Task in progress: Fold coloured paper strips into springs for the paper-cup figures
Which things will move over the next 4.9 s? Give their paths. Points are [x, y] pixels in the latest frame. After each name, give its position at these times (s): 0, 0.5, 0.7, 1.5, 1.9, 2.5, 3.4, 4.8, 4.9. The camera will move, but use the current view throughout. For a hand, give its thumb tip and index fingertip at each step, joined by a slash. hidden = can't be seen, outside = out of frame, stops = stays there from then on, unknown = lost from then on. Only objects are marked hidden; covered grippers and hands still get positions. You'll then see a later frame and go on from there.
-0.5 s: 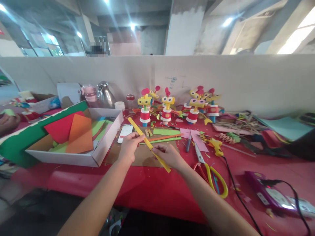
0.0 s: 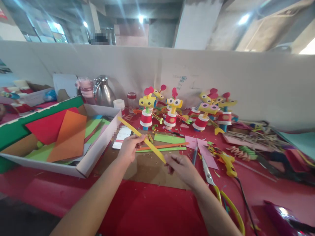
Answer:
yellow paper strip: [144, 139] [159, 157] [158, 157] [164, 147] [160, 151] [158, 163] [159, 146] [157, 147] [157, 147]
left hand: [146, 136]/[144, 137] [162, 151]/[159, 153] [160, 148]/[162, 150] [163, 152]/[167, 151] [162, 152]/[163, 151] [163, 155]/[161, 154] [161, 151]/[161, 150] [159, 151]/[157, 150] [160, 151]/[157, 150]
right hand: [166, 155]/[168, 167] [167, 161]/[157, 156] [165, 163]/[157, 161] [163, 158]/[161, 162] [166, 157]/[163, 158] [165, 162]/[158, 159] [160, 160]/[162, 165] [159, 159]/[157, 162] [159, 159]/[159, 164]

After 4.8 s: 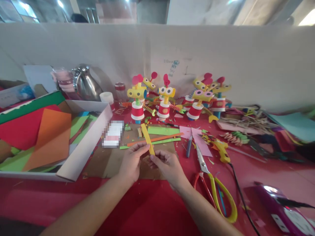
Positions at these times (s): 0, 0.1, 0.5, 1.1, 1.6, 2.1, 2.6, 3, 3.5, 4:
yellow paper strip: [148, 141] [148, 142] [144, 142] [142, 143] [133, 139] stops
red and yellow scissors: [206, 173] [206, 173] [206, 173] [206, 173] [203, 177] [219, 183] [157, 194] [159, 188] [158, 192] [158, 194]
left hand: [151, 145]/[149, 145] [151, 146]/[148, 145] [147, 142]/[145, 144] [155, 148]/[152, 147] [145, 140]/[142, 136] [140, 137]/[137, 135] stops
right hand: [150, 155]/[149, 157] [151, 155]/[151, 159] [151, 154]/[151, 157] [156, 153]/[155, 156] [201, 159]/[199, 156] [214, 186]/[218, 173] [170, 215]/[154, 200] [173, 195]/[153, 200] [173, 198]/[152, 207] [173, 200]/[148, 204]

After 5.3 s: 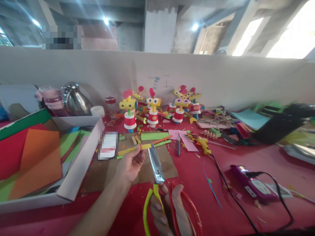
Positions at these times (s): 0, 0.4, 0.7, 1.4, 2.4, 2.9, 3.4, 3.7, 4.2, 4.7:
yellow paper strip: [134, 149] [143, 153] [144, 152] [144, 150] [139, 151] [138, 153] [137, 151] [137, 152] [136, 151] [143, 152]
yellow paper strip: hidden [142, 149] [144, 149] [144, 148] [155, 140] [161, 140] [157, 142] [157, 143] [143, 149] [147, 152]
red and yellow scissors: [161, 184] [198, 172] [198, 165] stops
yellow glue gun: [203, 144] [203, 144] [203, 144] [203, 144] [203, 144] [203, 144] [203, 144] [203, 144] [203, 144] [211, 140]
left hand: [139, 147]/[137, 145] [152, 154]/[150, 152] [153, 154]/[150, 154] [144, 145]/[144, 148] [155, 154]/[154, 153] [153, 153]/[152, 152] [154, 153]/[151, 152] [153, 152]/[151, 153] [149, 149]/[149, 152] [153, 156]/[152, 155]
right hand: [180, 184]/[160, 194] [193, 174]/[196, 166] [200, 168]/[201, 167] [151, 159]/[152, 163] [156, 152]/[156, 154] [159, 149]/[158, 151] [157, 152]/[155, 154] [156, 153]/[156, 155] [170, 152]/[167, 151] [204, 136]/[204, 135]

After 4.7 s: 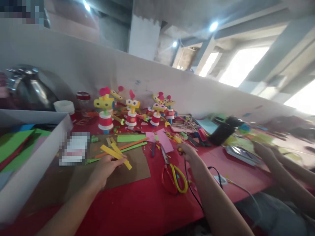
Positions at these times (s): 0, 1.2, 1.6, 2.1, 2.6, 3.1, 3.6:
yellow paper strip: [116, 155] [115, 158] [116, 157] [116, 157] [120, 164] [119, 169] [114, 178]
yellow paper strip: [121, 155] [119, 160] [120, 157] [120, 157] [123, 162] [121, 169] [118, 172]
yellow glue gun: [178, 142] [183, 151] [188, 155] [233, 164] [174, 172] [154, 171] [144, 168]
pink paper piece: [165, 141] [168, 147] [170, 150] [157, 135] stops
left hand: [126, 158]/[125, 158] [121, 162]/[115, 153] [174, 148]/[169, 148] [156, 133]/[155, 133] [112, 163]/[123, 158] [118, 166]/[122, 168] [112, 171]/[115, 174]
right hand: [173, 139]/[173, 138] [186, 151]/[179, 155] [192, 155]/[185, 160] [230, 162]/[227, 167] [173, 174]/[174, 190] [152, 176]/[157, 189] [143, 173]/[146, 183]

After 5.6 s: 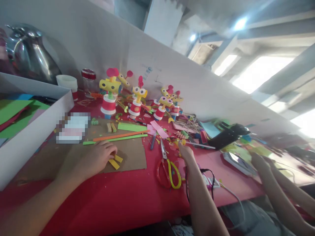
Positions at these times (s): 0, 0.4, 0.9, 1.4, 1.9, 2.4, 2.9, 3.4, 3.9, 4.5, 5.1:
yellow paper strip: [113, 163] [116, 159] [94, 138] [119, 145] [127, 142] [120, 151] [116, 135] [118, 137] [118, 138] [117, 137] [115, 138]
yellow paper strip: [118, 159] [120, 157] [110, 160] [161, 122] [158, 126] [161, 124] [160, 125] [145, 131] [140, 131] [139, 131] [136, 132]
yellow glue gun: [181, 142] [179, 150] stops
left hand: [113, 154]/[114, 157] [114, 152]/[116, 155] [101, 136]/[103, 136] [124, 134]/[121, 131] [125, 139]/[122, 138] [129, 142]/[130, 141] [126, 136]/[126, 136] [128, 138]/[125, 141] [128, 138]/[126, 141] [128, 138]/[126, 141] [128, 143]/[126, 141]
right hand: [177, 139]/[178, 149] [152, 150]/[150, 150] [123, 163]/[118, 165] [151, 130]/[153, 130] [145, 133]/[145, 134] [152, 131]/[153, 133] [151, 132]/[151, 132] [137, 139]/[136, 142] [134, 141]/[130, 141] [133, 140]/[129, 143] [134, 138]/[131, 139]

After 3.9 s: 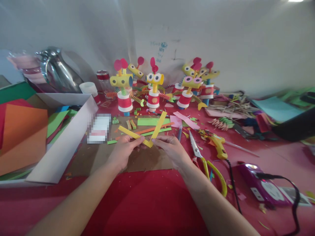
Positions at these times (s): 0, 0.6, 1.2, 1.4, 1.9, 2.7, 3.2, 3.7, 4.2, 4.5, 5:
yellow paper strip: [135, 136] [135, 136] [132, 137] [132, 135] [132, 136] [132, 137] [133, 138] [137, 137] [140, 142] [145, 141] [139, 128]
yellow paper strip: [158, 127] [157, 127] [153, 129] [151, 128] [153, 128] [153, 129] [155, 129] [156, 129] [157, 136] [161, 138] [163, 127]
left hand: [146, 137]/[145, 140] [146, 136]/[144, 139] [147, 141]/[144, 139] [145, 140]/[143, 139] [147, 142]/[143, 139] [147, 143]/[144, 140] [148, 144]/[146, 140] [134, 139]/[128, 130] [125, 135]/[118, 126] [124, 134]/[115, 125] [146, 139]/[146, 136]
right hand: [153, 139]/[148, 140] [151, 139]/[148, 142] [153, 136]/[150, 136] [153, 136]/[151, 140] [148, 140]/[150, 147] [151, 141]/[152, 146] [151, 143]/[149, 145] [153, 141]/[153, 145] [157, 146]/[154, 148] [160, 146]/[159, 147] [152, 142]/[152, 142]

